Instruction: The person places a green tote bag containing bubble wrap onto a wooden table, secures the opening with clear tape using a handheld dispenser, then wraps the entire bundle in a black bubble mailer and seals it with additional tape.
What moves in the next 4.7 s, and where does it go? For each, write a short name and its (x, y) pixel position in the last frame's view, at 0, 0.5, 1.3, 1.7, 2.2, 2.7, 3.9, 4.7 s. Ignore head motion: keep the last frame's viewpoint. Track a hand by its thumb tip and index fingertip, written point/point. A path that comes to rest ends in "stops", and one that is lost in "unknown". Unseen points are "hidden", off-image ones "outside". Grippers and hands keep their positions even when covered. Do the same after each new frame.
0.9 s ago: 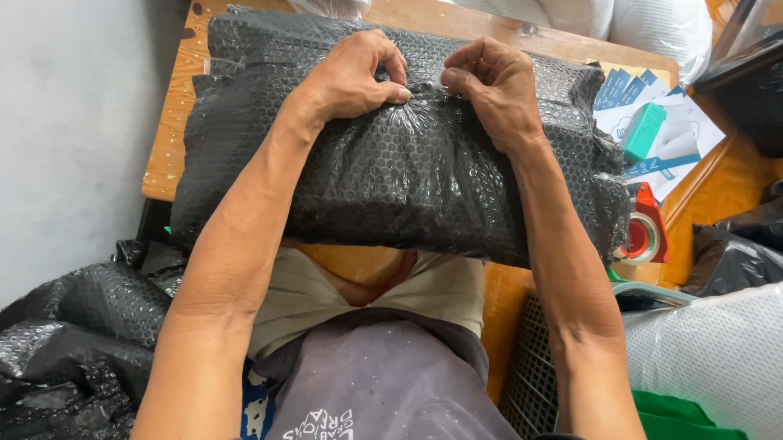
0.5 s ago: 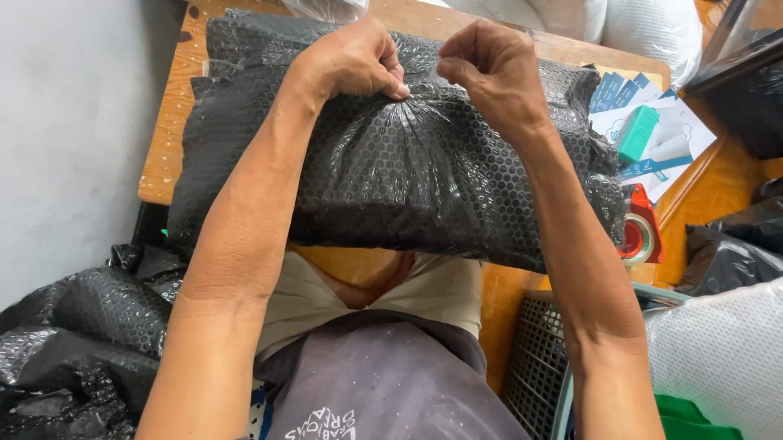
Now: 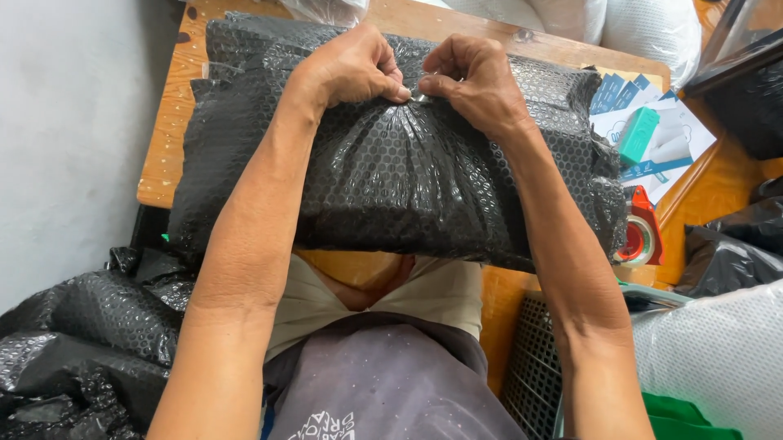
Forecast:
black bubble wrap bundle: (398, 147) (398, 146) (402, 148) (407, 151) (406, 151) (406, 155) (409, 156) (430, 150)
left hand: (409, 99)/(391, 96) (408, 99)/(389, 100) (403, 102)/(395, 102) (407, 100)/(394, 98) (401, 103)/(393, 98) (411, 110)/(406, 94) (411, 132)/(409, 78) (298, 95)/(221, 44)
right hand: (417, 85)/(424, 71) (412, 100)/(424, 77) (414, 85)/(463, 31) (443, 55)/(464, 33) (399, 117)/(411, 90) (394, 144)/(420, 79) (391, 174)/(450, 75) (614, 161)/(656, 125)

